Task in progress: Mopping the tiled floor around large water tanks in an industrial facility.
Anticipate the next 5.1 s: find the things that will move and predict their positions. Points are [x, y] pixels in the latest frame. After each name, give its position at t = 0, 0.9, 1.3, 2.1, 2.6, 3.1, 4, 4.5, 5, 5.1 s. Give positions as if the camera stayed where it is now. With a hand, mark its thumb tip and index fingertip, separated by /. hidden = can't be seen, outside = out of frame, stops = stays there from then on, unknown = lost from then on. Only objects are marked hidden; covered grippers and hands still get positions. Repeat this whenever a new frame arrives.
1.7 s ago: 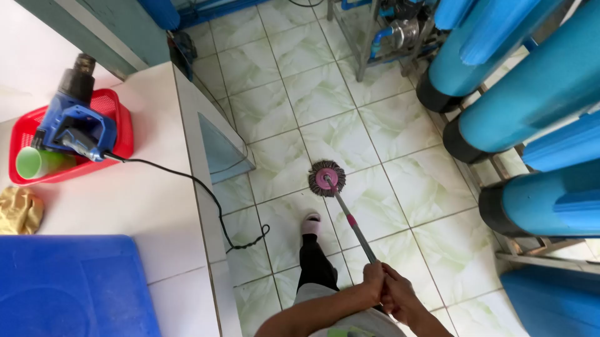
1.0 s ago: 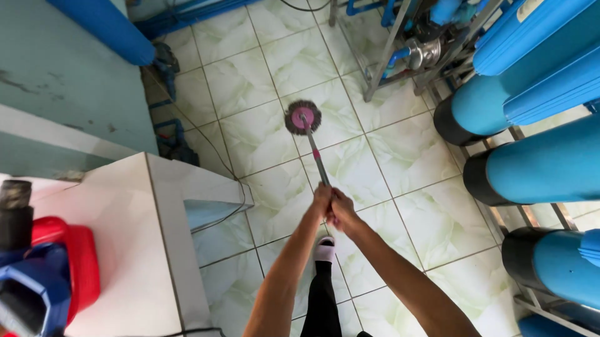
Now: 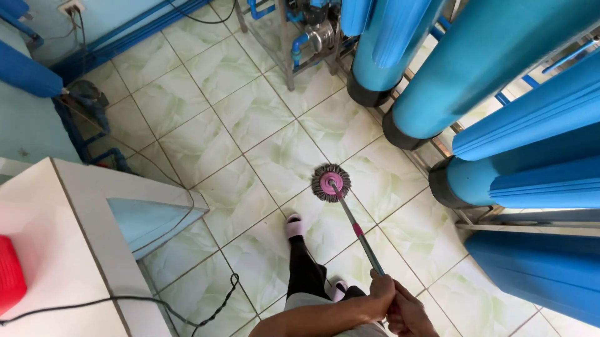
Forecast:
pink spin mop: [357, 229] [332, 137] [321, 89] [270, 186] [184, 141] [254, 142] [183, 127] [241, 114] [380, 189] [398, 217]
left hand: [385, 284]/[378, 284] [345, 174]/[347, 179] [332, 122]/[332, 127] [316, 205]/[320, 213] [226, 159]/[226, 162] [286, 172]/[274, 173] [215, 158]/[212, 159] [275, 143]/[263, 146] [378, 240]/[368, 223] [393, 272]/[382, 251]
right hand: [394, 288]/[385, 280] [350, 176]/[348, 168] [332, 120]/[331, 115] [316, 203]/[314, 201] [218, 157]/[214, 153] [291, 178]/[290, 174] [206, 151]/[209, 148] [273, 139]/[270, 138] [380, 247]/[378, 240] [393, 280]/[390, 273]

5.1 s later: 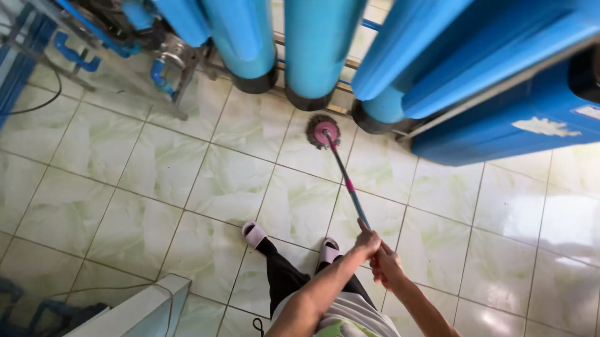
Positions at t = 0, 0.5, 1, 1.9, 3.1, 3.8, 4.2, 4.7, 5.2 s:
pink spin mop: [349, 185] [372, 179] [406, 195] [435, 189] [523, 215] [599, 277] [571, 269] outside outside
left hand: [374, 232]/[355, 219] [377, 226]/[362, 210] [414, 246]/[396, 229] [450, 224]/[427, 215] [554, 223]/[542, 223] outside outside/[569, 265] outside outside
right hand: [377, 246]/[372, 240] [386, 236]/[380, 229] [430, 250]/[420, 249] [491, 235]/[477, 227] outside/[599, 238] outside outside outside outside

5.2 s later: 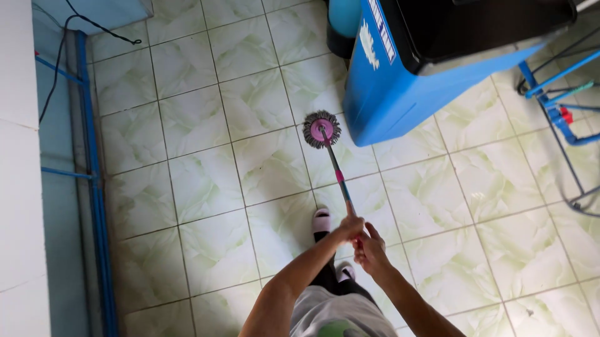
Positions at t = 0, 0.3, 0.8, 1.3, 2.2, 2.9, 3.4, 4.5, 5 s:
pink spin mop: [339, 176] [331, 111] [345, 172] [324, 207] [311, 205] [290, 193] [379, 212] [483, 232] [511, 169]
left hand: [361, 218]/[343, 200] [344, 154]/[337, 137] [380, 218]/[388, 191] [377, 241]/[366, 223] [359, 222]/[344, 199] [331, 217]/[329, 201] [405, 263]/[410, 247] [488, 296]/[502, 292] [506, 226]/[510, 212]
right hand: [361, 231]/[366, 223] [352, 144]/[350, 145] [390, 216]/[386, 210] [380, 244]/[377, 234] [378, 226]/[372, 217] [339, 216]/[337, 210] [424, 277]/[419, 267] [506, 302]/[500, 294] [534, 228]/[527, 223]

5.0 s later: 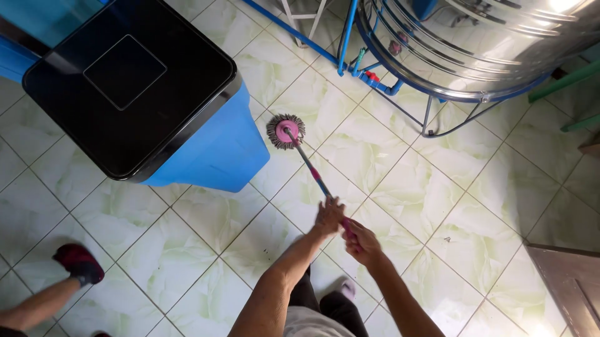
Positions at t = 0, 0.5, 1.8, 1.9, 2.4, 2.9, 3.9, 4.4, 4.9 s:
pink spin mop: [315, 175] [381, 215] [307, 94] [325, 108] [462, 155] [437, 122] [450, 224] [403, 167] [352, 128]
left hand: [345, 220]/[342, 205] [428, 264]/[429, 261] [352, 131]/[348, 116] [374, 148]/[368, 131] [523, 201]/[529, 186] [461, 162]/[455, 158] [499, 257]/[490, 242] [426, 184]/[424, 185] [387, 150]/[385, 152]
right hand: [348, 222]/[343, 219] [461, 266]/[452, 259] [355, 114]/[349, 113] [379, 125]/[373, 125] [550, 186]/[534, 186] [479, 155]/[470, 157] [524, 260]/[508, 252] [456, 186]/[451, 185] [404, 148]/[390, 144]

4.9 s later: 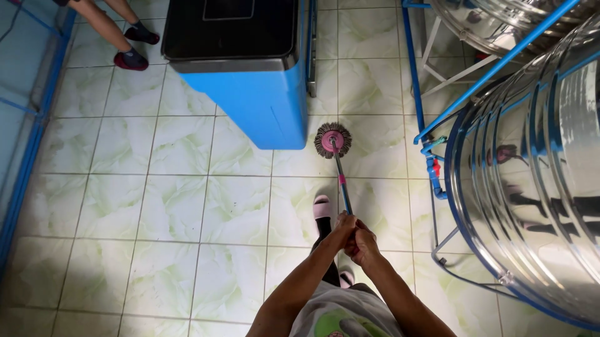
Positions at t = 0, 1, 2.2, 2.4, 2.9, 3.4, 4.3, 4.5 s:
pink spin mop: [341, 179] [339, 71] outside outside outside outside outside outside
left hand: [354, 223]/[353, 224] [349, 110]/[350, 114] outside outside outside outside outside outside
right hand: [355, 230]/[350, 217] [352, 99]/[350, 97] outside outside outside outside outside outside

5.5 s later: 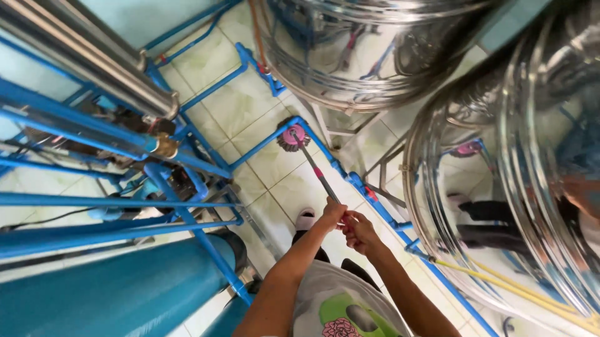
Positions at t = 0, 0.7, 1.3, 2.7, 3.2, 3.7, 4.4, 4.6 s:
pink spin mop: [319, 174] [399, 251] [435, 317] outside outside outside outside outside
left hand: [347, 207]/[336, 201] [417, 271]/[420, 281] outside [439, 325]/[433, 327] outside outside outside outside
right hand: [349, 215]/[346, 212] [447, 307]/[442, 294] outside [429, 316]/[427, 314] outside outside outside outside

